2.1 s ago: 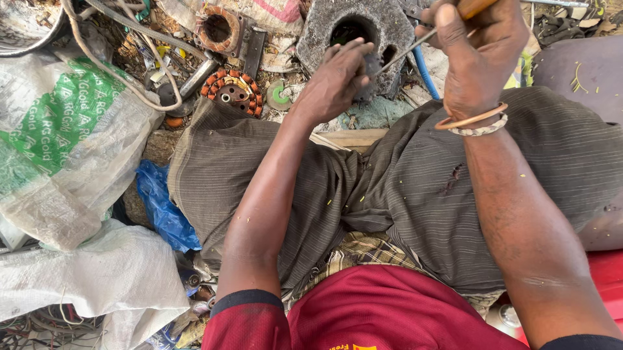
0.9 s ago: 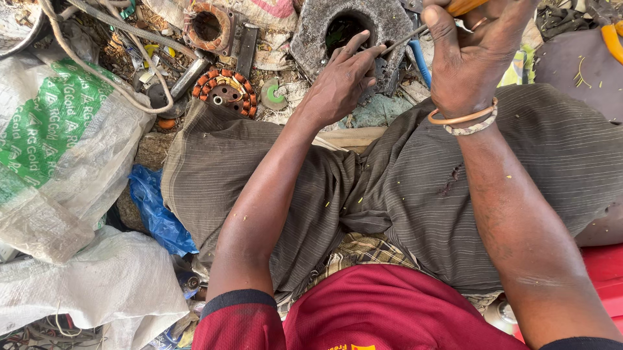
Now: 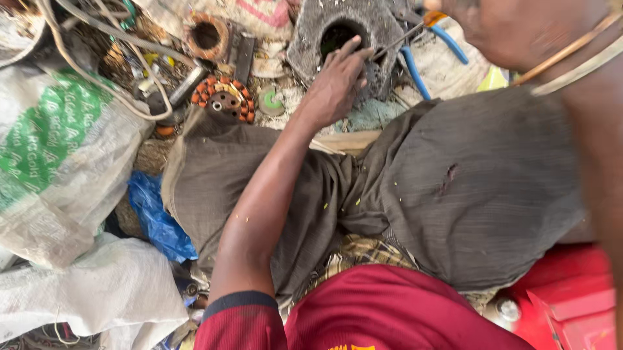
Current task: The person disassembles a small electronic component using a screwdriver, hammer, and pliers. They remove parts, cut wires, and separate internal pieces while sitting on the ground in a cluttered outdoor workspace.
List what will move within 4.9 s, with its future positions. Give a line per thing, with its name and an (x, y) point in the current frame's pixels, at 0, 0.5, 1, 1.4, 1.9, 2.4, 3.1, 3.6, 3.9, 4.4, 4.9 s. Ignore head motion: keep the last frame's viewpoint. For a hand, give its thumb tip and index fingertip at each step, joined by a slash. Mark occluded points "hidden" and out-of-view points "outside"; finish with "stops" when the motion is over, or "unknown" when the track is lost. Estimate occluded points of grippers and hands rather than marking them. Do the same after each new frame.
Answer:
orange-handled screwdriver: (426, 21) (419, 21) (420, 13) (420, 7) (411, 10) (414, 8) (412, 8) outside outside outside outside
left hand: (364, 81)/(368, 56) (365, 78)/(369, 57) (364, 78)/(369, 55) (339, 38)/(336, 35) (361, 63)/(361, 49) (364, 64)/(364, 49) (365, 62)/(366, 50) (356, 36)/(356, 37) (168, 81)/(172, 83) outside (348, 105)/(379, 67)
right hand: (456, 22)/(467, 8) (449, 26)/(440, 9) unknown

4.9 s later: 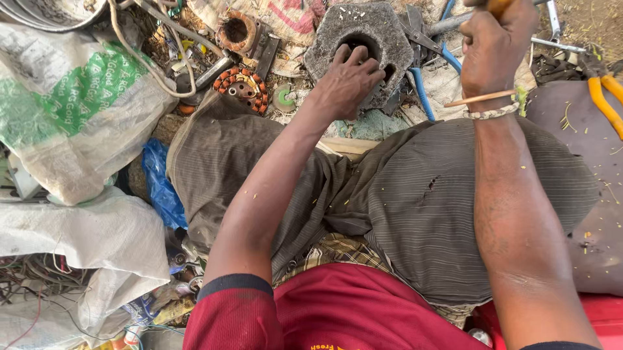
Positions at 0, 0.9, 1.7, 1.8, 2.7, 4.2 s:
orange-handled screwdriver: (489, 14) (441, 36) (447, 18) (450, 18) (412, 54) (385, 63)
grey electrical contactor block: (360, 83) (349, 79) (352, 74) (343, 92) (346, 86) (343, 84)
left hand: (348, 105)/(381, 73) outside (356, 88)/(339, 79) (346, 93)/(328, 102) (354, 120)/(360, 68) (344, 115)/(357, 74)
right hand: (475, 15)/(481, 23) (414, 26)/(434, 47) (426, 3)/(438, 16) outside/(443, 20) (471, 15)/(424, 54) (420, 33)/(401, 65)

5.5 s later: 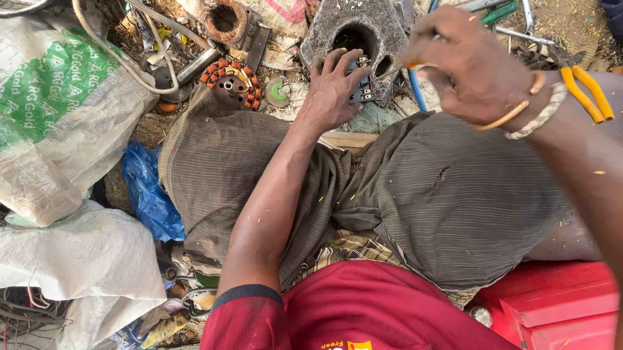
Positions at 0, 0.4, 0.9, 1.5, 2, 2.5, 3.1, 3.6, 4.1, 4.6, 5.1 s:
orange-handled screwdriver: (411, 66) (410, 58) (413, 57) (408, 57) (426, 47) (424, 46) (422, 45) (423, 49) (422, 63) (416, 52) (414, 52)
left hand: (356, 109)/(367, 72) (361, 108)/(370, 72) (366, 103)/(369, 75) (365, 109)/(371, 70) (363, 112)/(373, 70) (365, 112)/(372, 65) (364, 112)/(371, 68) (363, 110)/(372, 57) (358, 110)/(369, 50) stops
right hand: (420, 68)/(414, 44) (390, 66)/(408, 44) (392, 69)/(409, 39) (395, 67)/(407, 40) (415, 49)/(434, 28) (414, 48)/(433, 26) (467, 36)/(446, 20) (490, 9)/(453, 43) (435, 61)/(445, 48) (433, 52)/(444, 45) (430, 53)/(430, 43)

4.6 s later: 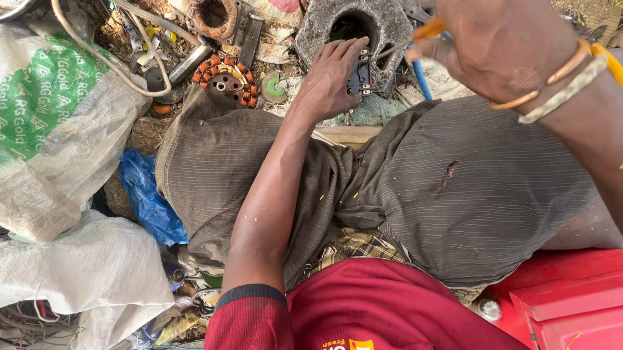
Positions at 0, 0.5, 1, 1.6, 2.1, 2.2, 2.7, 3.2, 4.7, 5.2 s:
orange-handled screwdriver: (417, 36) (414, 35) (415, 36) (428, 33) (430, 40) (428, 38) (420, 32) (415, 28) (375, 59) (404, 68)
grey electrical contactor block: (356, 73) (356, 73) (356, 72) (356, 73) (359, 74) (358, 71) (358, 75) (360, 76) (350, 66) (395, 55)
left hand: (353, 98)/(363, 34) (354, 98)/(364, 36) (354, 98)/(366, 38) (353, 99)/(371, 53) (354, 98)/(372, 54) (354, 98)/(371, 55) (354, 100)/(369, 47) (356, 104)/(372, 36) (316, 46)/(342, 36) (71, 165)/(89, 171)
right hand: (435, 35)/(448, 26) (432, 36)/(432, 24) (428, 41)/(435, 18) (424, 43)/(450, 26) (427, 42)/(461, 27) (426, 45)/(461, 34) (432, 40)/(434, 30) (385, 35)/(405, 16) (346, 89)/(379, 25) (451, 24)/(364, 43)

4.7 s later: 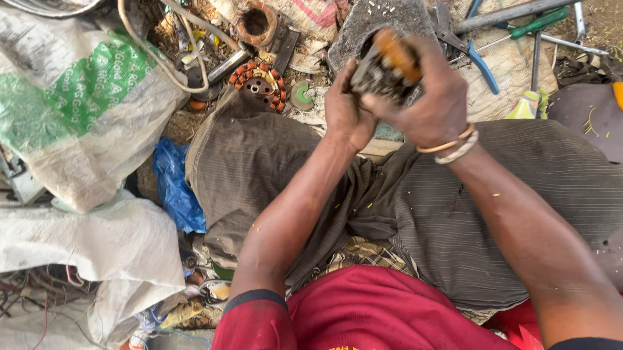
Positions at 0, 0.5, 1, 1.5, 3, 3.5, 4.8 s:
orange-handled screwdriver: (404, 70) (431, 80) (424, 91) (430, 78) (449, 82) (424, 127) (418, 110)
grey electrical contactor block: (380, 76) (424, 68) (406, 82) (383, 69) (356, 82) (358, 81) (345, 63)
steel hammer with grey handle: (506, 14) (506, 14) (506, 14) (506, 14) (506, 14) (506, 14) (530, 13)
left hand: (349, 55)/(374, 48) (120, 140)/(134, 147) (204, 141)/(181, 133) (366, 96)/(348, 44) (362, 117)/(367, 52) (352, 112)/(370, 55) (349, 98)/(341, 36)
right hand: (374, 96)/(411, 39) (480, 42)/(395, 55) (438, 71)/(393, 65) (411, 65)/(410, 51) (434, 93)/(434, 78) (424, 128)/(422, 124) (528, 37)/(526, 23)

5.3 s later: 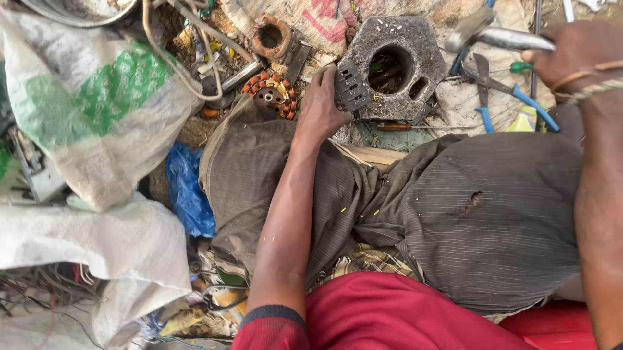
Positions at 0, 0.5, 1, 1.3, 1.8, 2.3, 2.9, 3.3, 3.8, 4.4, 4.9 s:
steel hammer with grey handle: (501, 37) (366, 105) (370, 100) (389, 82) (386, 87) (383, 96) (370, 102) (372, 102) (363, 109) (370, 103) (385, 95)
left hand: (348, 119)/(333, 63) (346, 117)/(328, 70) (350, 118)/(328, 69) (346, 117)/(327, 66) (347, 118)/(328, 65) (347, 120)/(328, 65) (343, 119)/(328, 64) (344, 111)/(322, 57) (345, 112)/(325, 64) (344, 110)/(323, 65) (343, 111)/(320, 71)
right hand: (526, 56)/(547, 45) (404, 96)/(428, 106) (405, 100)/(429, 104) (423, 92)/(433, 91) (415, 95)/(427, 94) (404, 99)/(419, 97) (393, 98)/(410, 100) (402, 101)/(415, 100) (399, 107)/(417, 107) (409, 102)/(420, 101) (420, 106)/(427, 96)

